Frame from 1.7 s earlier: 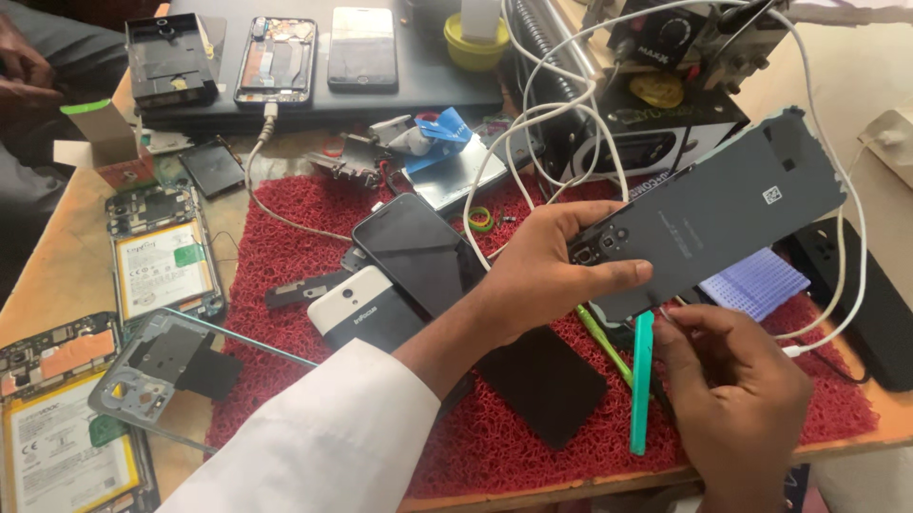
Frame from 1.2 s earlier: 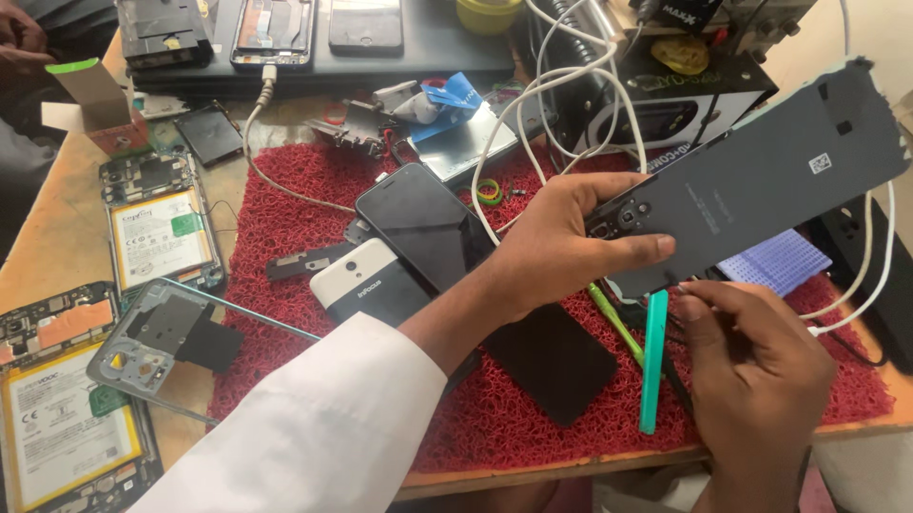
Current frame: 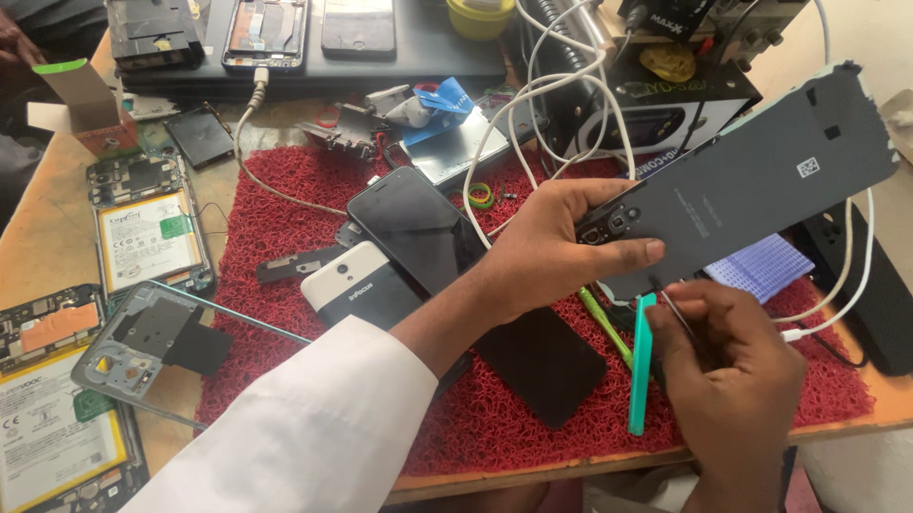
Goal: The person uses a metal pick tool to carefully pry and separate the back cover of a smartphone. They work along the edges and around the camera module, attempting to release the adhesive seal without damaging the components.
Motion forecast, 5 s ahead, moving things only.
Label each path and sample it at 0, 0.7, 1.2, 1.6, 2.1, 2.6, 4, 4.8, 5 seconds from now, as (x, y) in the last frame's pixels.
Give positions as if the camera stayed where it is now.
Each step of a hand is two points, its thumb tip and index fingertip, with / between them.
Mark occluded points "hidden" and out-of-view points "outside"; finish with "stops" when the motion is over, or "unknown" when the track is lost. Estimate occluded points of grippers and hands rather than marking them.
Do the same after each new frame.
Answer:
dark grey smartphone back cover: (736, 185) (727, 186) (728, 180) (725, 179) (708, 185) (715, 184) (704, 170) (689, 201) (686, 214)
thin metal pick tool: (682, 322) (658, 297) (662, 295) (663, 295) (673, 313) (670, 310) (652, 298) (667, 324) hidden
left hand: (657, 256)/(666, 229) (656, 254)/(663, 221) (657, 249)/(668, 209) (661, 249)/(667, 205) (654, 254)/(664, 209) (657, 254)/(667, 208) (650, 241)/(658, 215) (646, 250)/(650, 207) (641, 258)/(646, 219)
right hand: (657, 314)/(671, 296) (665, 306)/(667, 293) (661, 302)/(672, 290) (661, 302)/(673, 291) (657, 305)/(676, 301) (654, 311)/(669, 294) (657, 310)/(663, 296) (693, 345)/(697, 325) (700, 356)/(701, 345)

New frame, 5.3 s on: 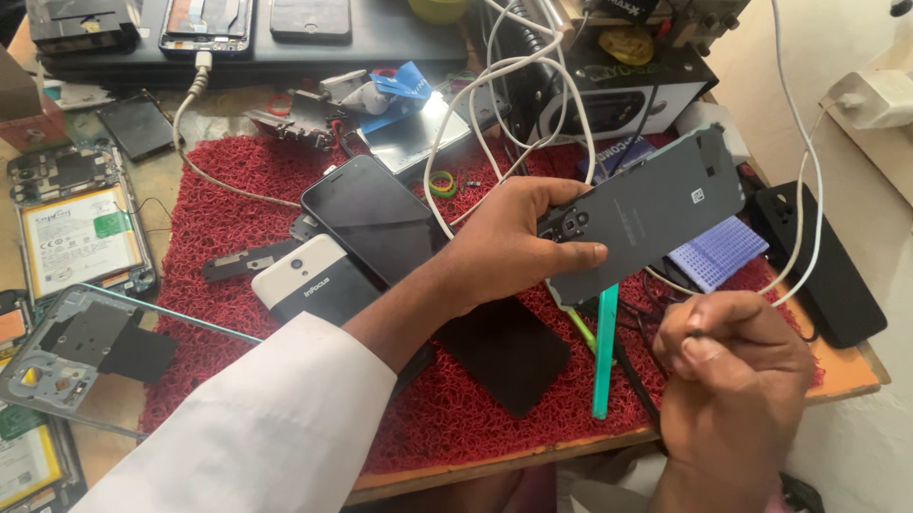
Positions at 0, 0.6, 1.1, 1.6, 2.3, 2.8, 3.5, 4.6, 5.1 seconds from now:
dark grey smartphone back cover: (642, 217) (633, 236) (628, 240) stops
left hand: (604, 257)/(609, 219) (599, 271)/(608, 228) (594, 274)/(605, 231) stops
right hand: (698, 349)/(696, 334) (687, 326)/(684, 315) (712, 349)/(702, 335) (732, 345)/(714, 337) (661, 341)/(668, 332) (694, 329)/(687, 323) (671, 317)/(691, 316) (715, 334)/(683, 315) (699, 316)/(720, 310)

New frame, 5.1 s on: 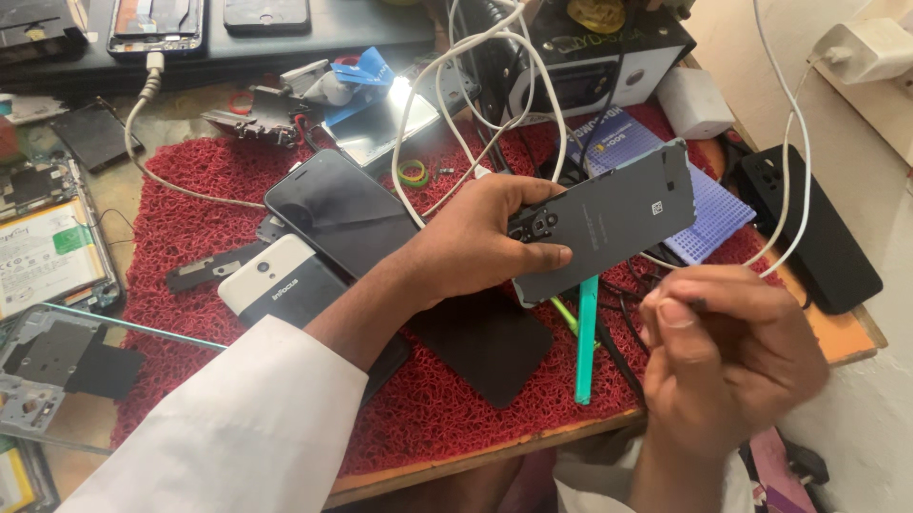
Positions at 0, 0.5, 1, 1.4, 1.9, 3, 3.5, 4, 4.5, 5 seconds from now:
dark grey smartphone back cover: (602, 222) (600, 225) (600, 227) (595, 232) (594, 245) stops
right hand: (674, 296)/(695, 288) (695, 322)/(668, 301) (713, 310)/(678, 295) (658, 298)/(671, 286) (669, 303)/(673, 288) (693, 300)/(679, 287) (699, 284)/(701, 251) (701, 280)/(702, 264) (658, 292)/(673, 291) (668, 296)/(676, 284)

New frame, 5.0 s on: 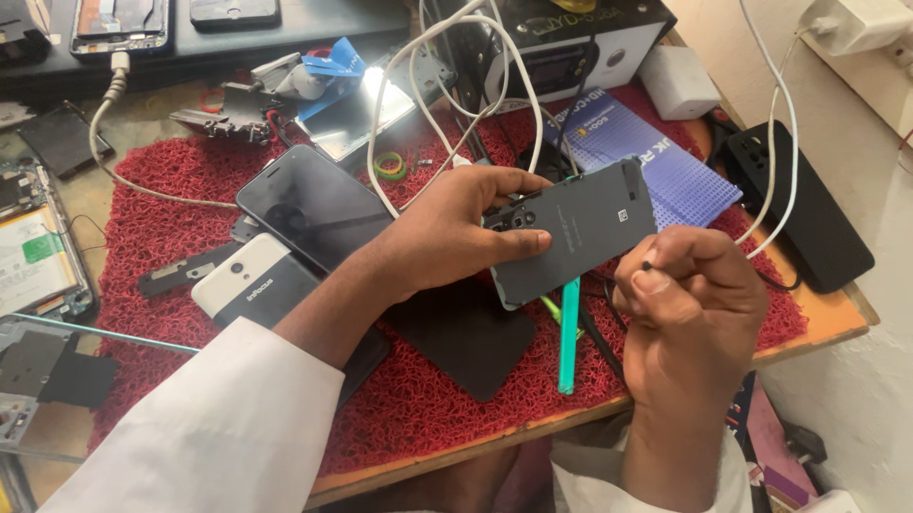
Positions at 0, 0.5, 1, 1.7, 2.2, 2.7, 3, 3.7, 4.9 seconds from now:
thin metal pick tool: hidden hidden hidden hidden hidden hidden hidden (606, 434) (580, 423)
right hand: (645, 279)/(653, 267) (645, 270)/(659, 258) (632, 269)/(645, 259) (631, 304)/(637, 297) (643, 297)/(646, 284) (643, 290)/(650, 281) (618, 275)/(627, 247) (607, 455)/(611, 432) (570, 441)/(550, 433)

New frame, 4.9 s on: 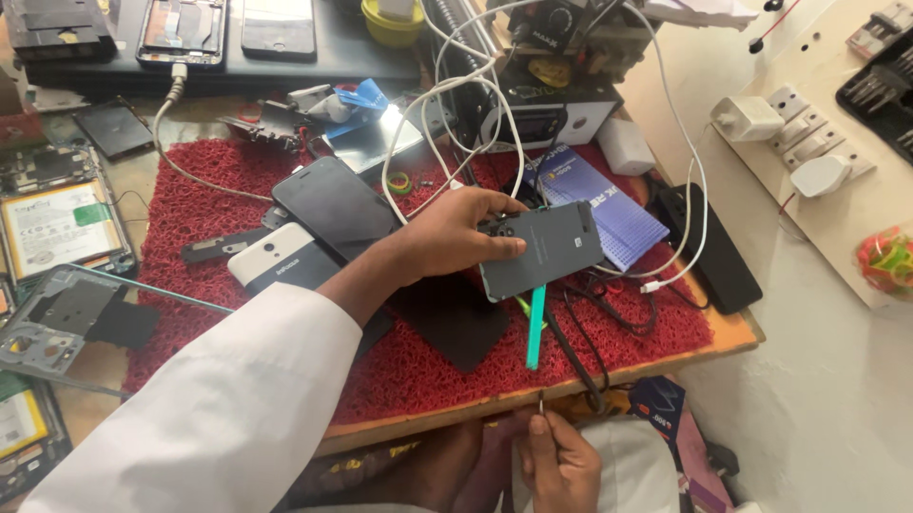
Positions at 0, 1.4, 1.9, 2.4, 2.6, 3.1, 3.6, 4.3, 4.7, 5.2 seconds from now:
thin metal pick tool: (542, 408) (560, 426) (538, 411) (522, 438) (539, 435) (542, 409) (543, 410) (561, 410) (562, 415) (557, 419)
right hand: (533, 422)/(517, 418) (571, 446)/(543, 437) (537, 423)/(514, 441) (523, 446)/(508, 456) (547, 438)/(525, 444) (538, 420)/(518, 428) (538, 424)/(517, 430) (553, 425)/(566, 390) stops

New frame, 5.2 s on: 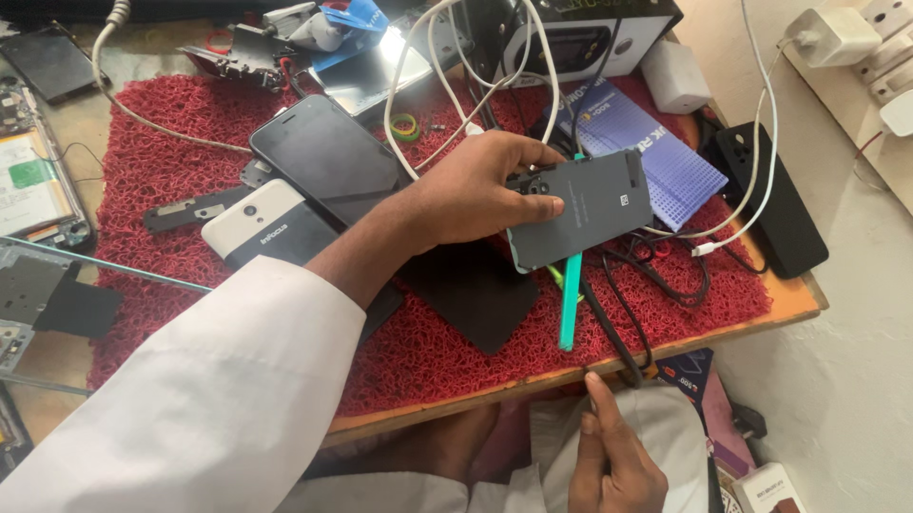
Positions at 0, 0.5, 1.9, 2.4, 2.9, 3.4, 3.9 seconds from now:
dark grey smartphone back cover: (579, 208) (584, 210) (559, 228) (584, 278) (570, 244) (588, 172) (570, 143)
thin metal pick tool: (591, 408) (574, 425) (614, 156) (643, 285) (618, 264) (599, 249) (590, 281)
left hand: (560, 210)/(559, 162) (563, 214)/(566, 169) (561, 224)/(560, 176) (557, 262)/(561, 222) (533, 245)/(537, 220) (543, 197)/(555, 130) (548, 181)/(558, 134)
right hand: (588, 417)/(596, 378) (579, 448)/(605, 385) (606, 183)/(601, 159) (633, 195)/(636, 179) (595, 223)/(598, 202) (606, 278)/(606, 247) (580, 286)/(576, 262)

